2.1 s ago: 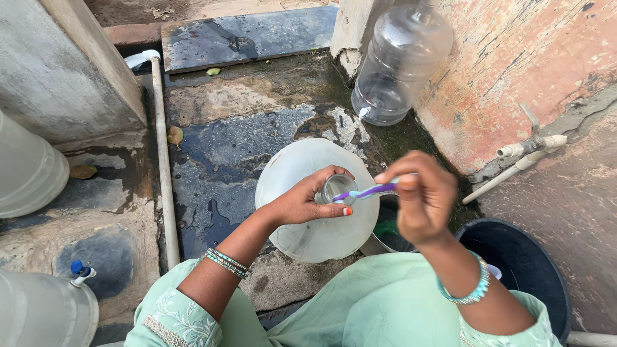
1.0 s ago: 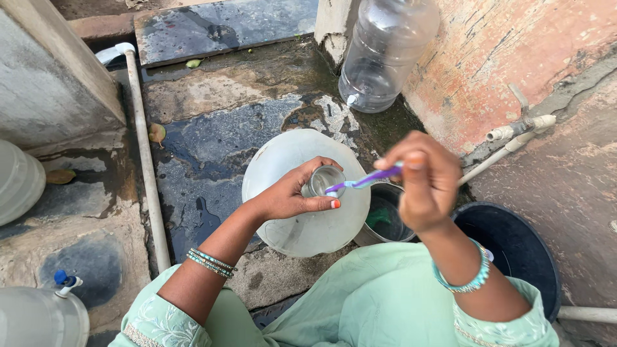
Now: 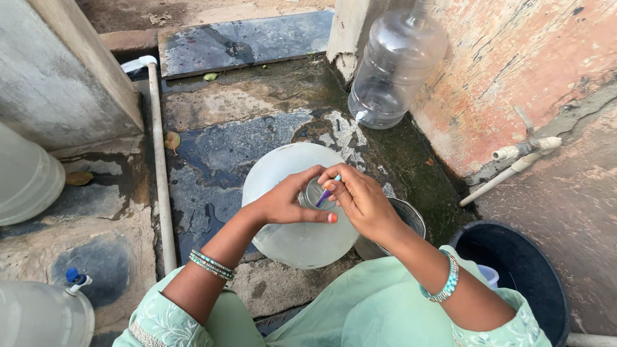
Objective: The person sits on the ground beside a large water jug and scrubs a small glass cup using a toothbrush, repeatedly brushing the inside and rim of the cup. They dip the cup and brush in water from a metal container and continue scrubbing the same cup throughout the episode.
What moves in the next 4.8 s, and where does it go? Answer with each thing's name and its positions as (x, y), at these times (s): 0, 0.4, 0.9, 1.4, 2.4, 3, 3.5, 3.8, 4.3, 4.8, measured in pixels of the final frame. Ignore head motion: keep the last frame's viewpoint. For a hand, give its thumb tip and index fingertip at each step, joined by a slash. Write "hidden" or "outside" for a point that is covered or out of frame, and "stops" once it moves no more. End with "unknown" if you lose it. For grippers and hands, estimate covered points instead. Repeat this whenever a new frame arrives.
purple and teal toothbrush: (327, 192) (323, 186) (357, 180) (349, 180) (329, 187) (322, 192) (337, 188) (333, 187) (324, 193) (332, 194)
left hand: (329, 219)/(333, 180) (339, 214)/(342, 176) (335, 208)/(332, 178) (336, 209)/(334, 178) (343, 210)/(341, 175) (335, 212)/(334, 177) (336, 210)/(333, 177) (339, 215)/(337, 180) stops
right hand: (330, 183)/(327, 180) (324, 177)/(327, 174) (385, 158)/(373, 164) (372, 160)/(362, 166) (331, 172)/(330, 177) (322, 178)/(322, 183) (351, 175)/(343, 182) (345, 169)/(338, 179) (325, 172)/(325, 184) (339, 180)/(336, 186)

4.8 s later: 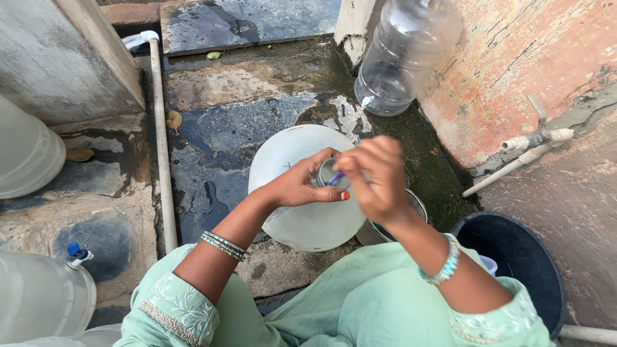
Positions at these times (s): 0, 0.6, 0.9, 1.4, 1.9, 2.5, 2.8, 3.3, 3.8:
purple and teal toothbrush: (338, 176) (335, 178) (363, 176) (338, 177) (340, 172) (341, 178) (379, 158) (371, 156) (347, 168)
left hand: (344, 199)/(346, 164) (343, 205)/(349, 165) (343, 208)/(349, 174) (344, 209)/(347, 170) (338, 190)/(329, 147) (357, 205)/(350, 164) (352, 194)/(341, 160) stops
right hand: (347, 162)/(342, 169) (342, 159)/(340, 168) (389, 156)/(377, 164) (340, 155)/(339, 167) (345, 158)/(342, 164) (340, 165)/(340, 166) (424, 118)/(403, 130) (398, 133)/(384, 140) (349, 153)/(348, 156)

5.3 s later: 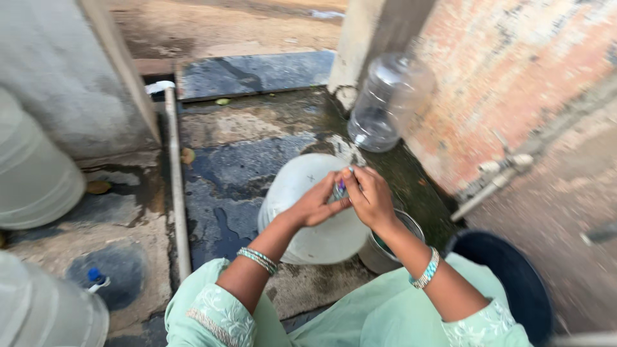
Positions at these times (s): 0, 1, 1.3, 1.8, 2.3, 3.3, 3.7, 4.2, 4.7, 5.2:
purple and teal toothbrush: (342, 183) (347, 176) (350, 182) (378, 178) (379, 182) (355, 186) (346, 192) (355, 183) (347, 185) (346, 189)
left hand: (354, 201)/(348, 173) (339, 203)/(333, 181) (343, 207)/(338, 187) (347, 207)/(338, 183) (352, 211)/(341, 184) (350, 211)/(343, 186) (352, 211)/(347, 184) (352, 205)/(345, 179) (349, 207)/(344, 180) (348, 210)/(344, 185)
right hand: (344, 170)/(341, 176) (359, 162)/(350, 169) (363, 167)/(352, 175) (406, 164)/(386, 170) (399, 169)/(383, 174) (361, 175)/(355, 179) (350, 181)/(346, 186) (364, 171)/(356, 176) (351, 175)/(346, 175) (346, 176)/(341, 179)

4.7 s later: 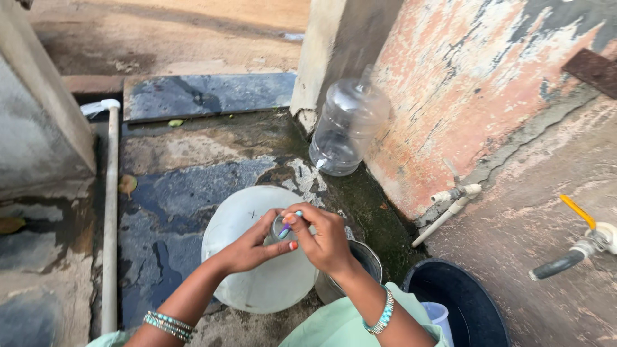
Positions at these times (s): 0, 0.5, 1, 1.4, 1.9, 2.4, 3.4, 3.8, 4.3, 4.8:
purple and teal toothbrush: (288, 226) (289, 229) (288, 227) (307, 230) (316, 236) (322, 240) (298, 227) (296, 234) (296, 220) (299, 218)
left hand: (295, 247)/(292, 215) (295, 250)/(293, 220) (290, 253)/(288, 218) (286, 256)/(289, 223) (292, 260)/(288, 222) (289, 260)/(285, 221) (300, 265)/(294, 226) (300, 269)/(296, 236) (300, 254)/(287, 225) (294, 244)/(289, 219)
right hand: (291, 215)/(288, 214) (288, 215)/(285, 218) (292, 213)/(288, 221) (325, 216)/(316, 219) (339, 227)/(324, 232) (340, 233)/(327, 237) (305, 207)/(296, 219) (295, 212)/(296, 225) (305, 198)/(296, 208) (314, 198)/(303, 211)

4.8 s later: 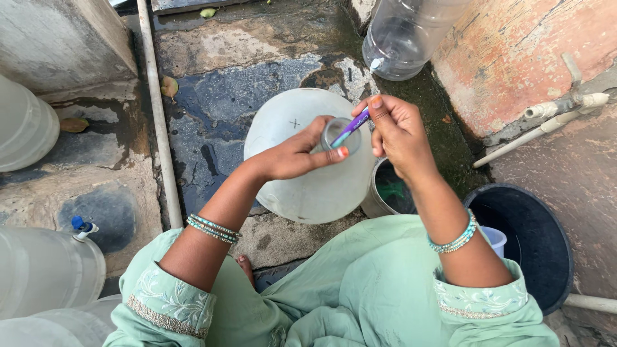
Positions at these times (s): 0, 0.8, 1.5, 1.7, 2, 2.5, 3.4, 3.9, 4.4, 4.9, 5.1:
purple and teal toothbrush: (353, 124) (387, 157) (351, 157) (346, 155) (371, 160) (394, 166) (331, 155) (344, 147) (336, 168) (348, 141) (348, 131)
large translucent white water jug with X mark: (309, 156) (310, 160) (309, 161) (312, 162) (312, 161) (312, 162) (316, 161) (308, 167) (316, 172) (314, 167) (313, 164)
left hand: (346, 155)/(340, 125) (339, 171)/(334, 132) (338, 170)/(339, 135) (340, 172)/(343, 137) (338, 173)/(342, 135) (338, 173)/(343, 134) (341, 188)/(345, 140) (331, 182)/(341, 130) (348, 198)/(362, 141) (351, 175)/(350, 135) (348, 168)/(344, 131)
right hand: (374, 100)/(358, 116) (419, 150)/(399, 152) (361, 144)/(362, 156) (351, 132)/(350, 149) (396, 153)/(388, 162) (434, 164)/(417, 169) (333, 142)/(338, 150) (358, 125)/(347, 135) (335, 151)/(342, 158) (369, 116)/(356, 122) (364, 119)/(358, 117)

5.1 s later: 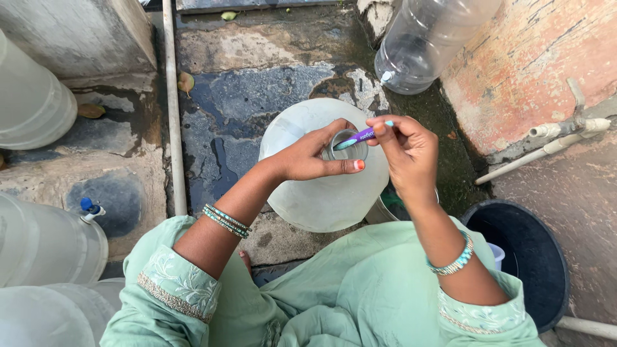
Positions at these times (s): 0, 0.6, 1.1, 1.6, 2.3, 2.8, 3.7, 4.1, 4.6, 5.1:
purple and teal toothbrush: (362, 135) (351, 151) (359, 159) (365, 160) (361, 160) (362, 157) (396, 169) (393, 167) (376, 154) (365, 145)
large translucent white water jug with X mark: (324, 165) (323, 168) (324, 168) (325, 168) (328, 172) (330, 169) (333, 171) (334, 172) (335, 175) (337, 169)
left hand: (359, 171)/(356, 136) (354, 180)/(356, 144) (350, 181)/(356, 145) (346, 183)/(357, 150) (346, 187)/(355, 151) (352, 185)/(350, 142) (350, 189)/(359, 150) (347, 193)/(364, 153) (345, 198)/(365, 162) (363, 191)/(362, 137)
right hand: (378, 124)/(371, 123) (353, 139)/(350, 143) (365, 150)/(359, 159) (377, 151)/(370, 162) (366, 143)/(362, 156) (366, 141)/(360, 151) (427, 169)/(407, 173) (419, 160)/(408, 166) (353, 159)/(355, 163) (375, 121)/(365, 130)

